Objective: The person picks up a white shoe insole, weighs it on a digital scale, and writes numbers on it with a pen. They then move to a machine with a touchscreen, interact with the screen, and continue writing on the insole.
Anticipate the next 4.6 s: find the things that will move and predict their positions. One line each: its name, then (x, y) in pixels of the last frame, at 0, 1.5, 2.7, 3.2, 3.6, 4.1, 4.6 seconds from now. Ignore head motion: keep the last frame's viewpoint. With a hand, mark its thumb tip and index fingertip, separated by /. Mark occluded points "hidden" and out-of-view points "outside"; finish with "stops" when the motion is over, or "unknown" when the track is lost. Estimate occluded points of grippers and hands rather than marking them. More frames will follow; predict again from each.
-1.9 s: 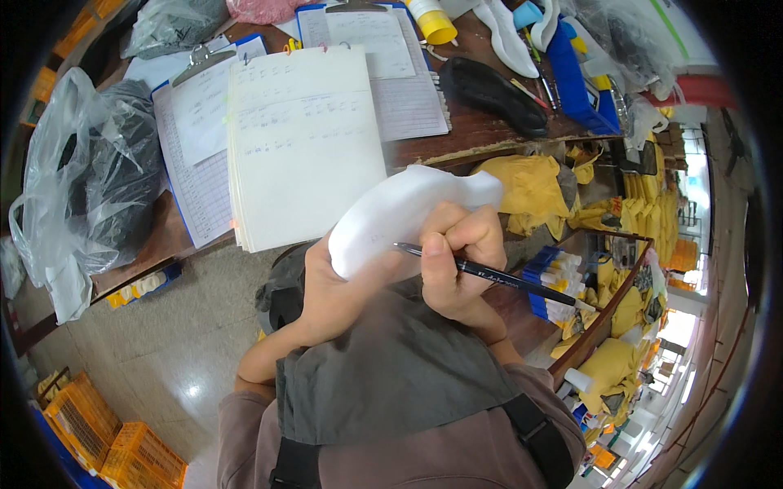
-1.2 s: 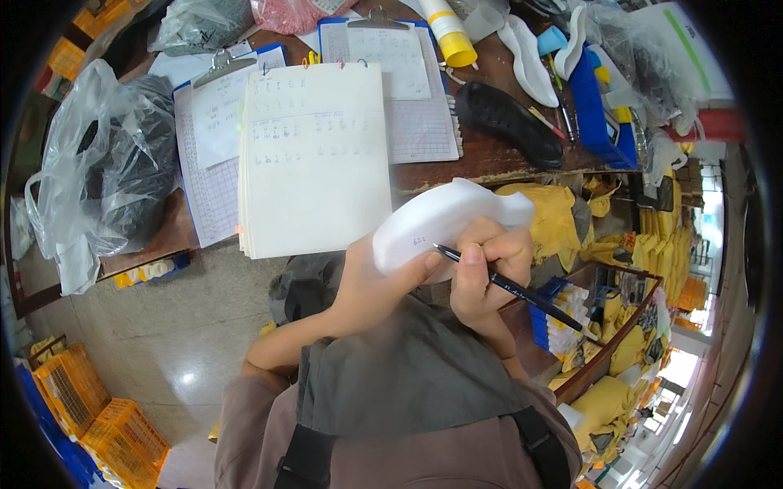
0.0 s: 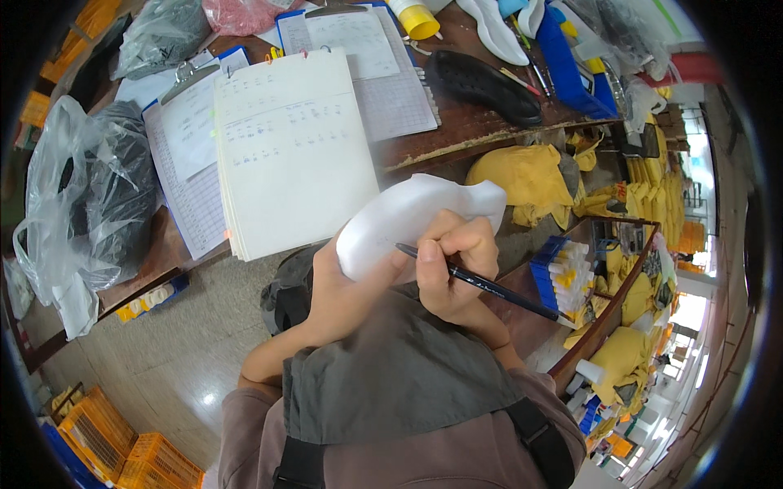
white shoe insole: (423, 213) (411, 214) (396, 215) (395, 210) stops
black pen: (486, 285) (492, 276) (480, 273) (482, 266) (485, 258) stops
left hand: (398, 255)/(388, 221) (387, 273)/(377, 245) (369, 272)/(369, 248) (365, 270)/(366, 243) stops
right hand: (422, 243)/(444, 245) (417, 244)/(446, 243) (407, 239)/(435, 237) (406, 237)/(435, 235) (406, 229)/(437, 227) stops

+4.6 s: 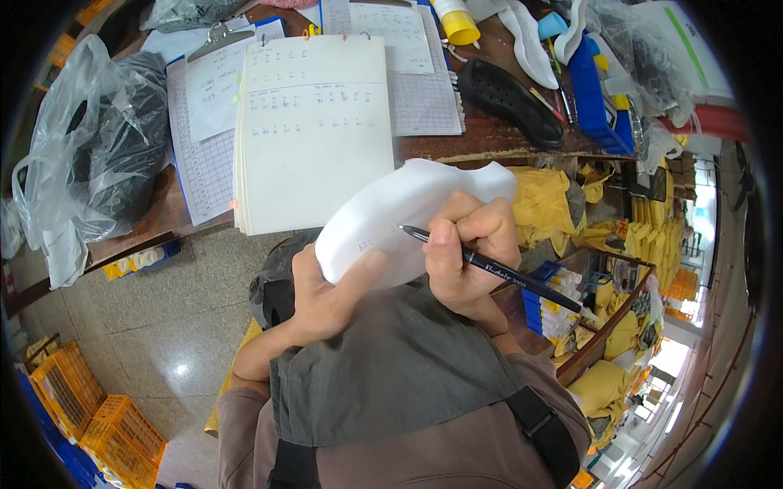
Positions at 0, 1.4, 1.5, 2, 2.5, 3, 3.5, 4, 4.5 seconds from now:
black pen: (499, 269) (512, 256) (511, 255) (515, 250) (518, 251) (518, 251) (532, 243) (532, 246) (535, 255)
right hand: (426, 228)/(455, 232) (445, 209)/(471, 219) (441, 207)/(470, 218) (445, 202)/(473, 211) (451, 203)/(477, 213) (449, 202)/(475, 212) (470, 194)/(490, 210) (470, 192)/(491, 211) (470, 201)/(495, 218)

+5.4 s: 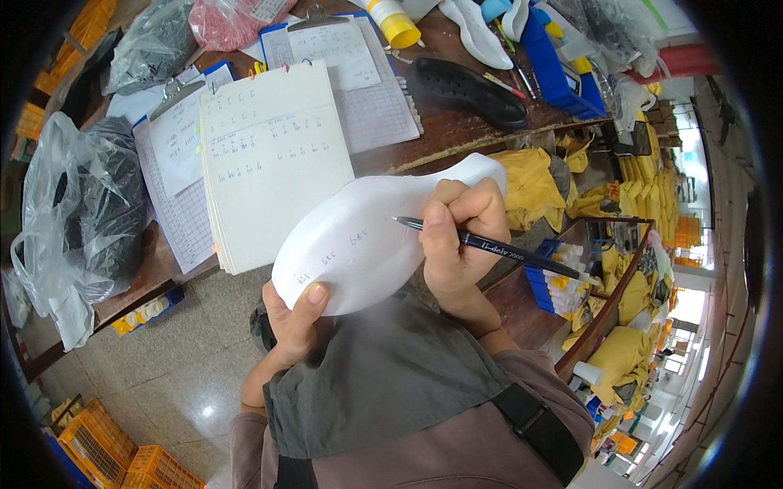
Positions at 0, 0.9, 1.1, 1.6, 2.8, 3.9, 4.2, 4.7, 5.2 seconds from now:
white shoe insole: (396, 225) (397, 216) (397, 220) (412, 230) (394, 236) (386, 206) (389, 213) (388, 218) (380, 217)
black pen: (498, 248) (499, 234) (497, 240) (507, 260) (492, 262) (493, 224) (497, 234) (494, 241) (486, 237)
left hand: (316, 289)/(317, 242) (316, 284)/(315, 236) (317, 287)/(315, 239) (327, 289)/(326, 242) (304, 295)/(313, 254) (308, 283)/(314, 231) (309, 285)/(320, 234) (305, 288)/(320, 236) (299, 291)/(310, 237)
right hand: (426, 206)/(452, 220) (423, 194)/(449, 210) (423, 200)/(448, 213) (438, 214)/(464, 228) (422, 218)/(447, 234) (413, 185)/(442, 200) (417, 194)/(448, 210) (418, 200)/(447, 218) (403, 197)/(435, 211)

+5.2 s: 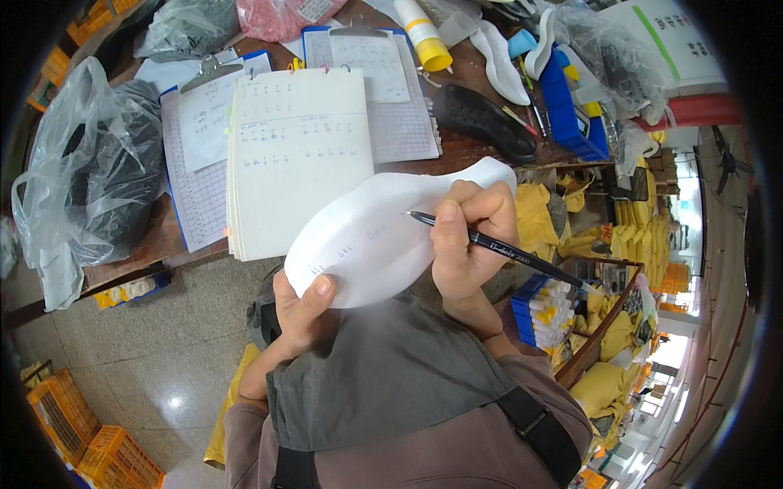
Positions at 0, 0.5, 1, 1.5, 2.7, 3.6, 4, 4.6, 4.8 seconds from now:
black pen: (505, 249) (509, 249) (511, 249) (524, 250) (528, 243) stops
right hand: (438, 205)/(462, 222) (446, 205)/(468, 223) (453, 205)/(472, 222) (462, 200)/(481, 220) (468, 195)/(487, 216) (462, 194)/(478, 211) (463, 194)/(481, 212) (462, 192)/(480, 209) (470, 189)/(485, 208)

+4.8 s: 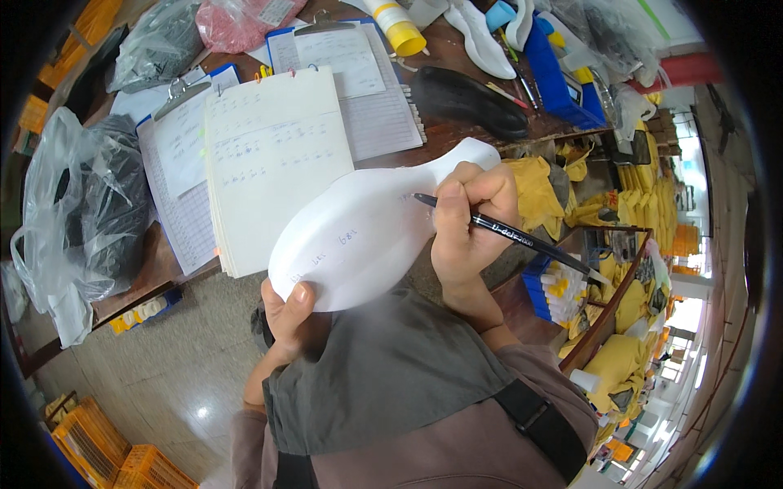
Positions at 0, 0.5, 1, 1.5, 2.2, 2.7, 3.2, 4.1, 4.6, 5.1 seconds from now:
white shoe insole: (395, 218) (399, 218) (391, 222) (383, 217) (393, 213) (245, 254) (254, 271) (178, 427) outside outside
black pen: (514, 235) (493, 268) (484, 251) (478, 269) (459, 277) hidden hidden (202, 411) (150, 463) outside
left hand: (300, 287)/(303, 231) (309, 282)/(316, 233) (350, 293)/(345, 249) (339, 275)/(333, 231) (318, 251)/(323, 214) (165, 292)/(175, 261) (193, 323)/(196, 287) (202, 458)/(194, 454) outside outside
right hand: (445, 184)/(465, 202) (429, 224)/(455, 227) (431, 216)/(453, 220) (431, 230)/(448, 234) (424, 234)/(441, 223) (690, 391)/(694, 371) (710, 353)/(733, 352) (208, 401)/(199, 396) (150, 462)/(147, 460) outside

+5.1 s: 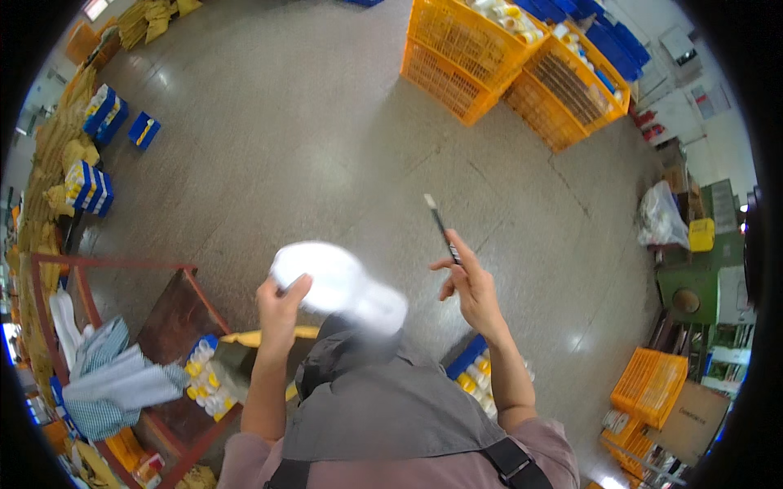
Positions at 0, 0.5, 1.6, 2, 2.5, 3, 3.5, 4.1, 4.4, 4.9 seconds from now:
white shoe insole: (340, 286) (290, 43) outside outside outside outside outside outside stops
black pen: (445, 235) (394, 53) outside outside outside hidden hidden hidden outside outside
left hand: (307, 282)/(306, 273) (252, 39)/(251, 46) outside outside outside outside outside outside stops
right hand: (454, 269)/(442, 252) (410, 50)/(399, 60) outside outside outside outside outside outside outside outside

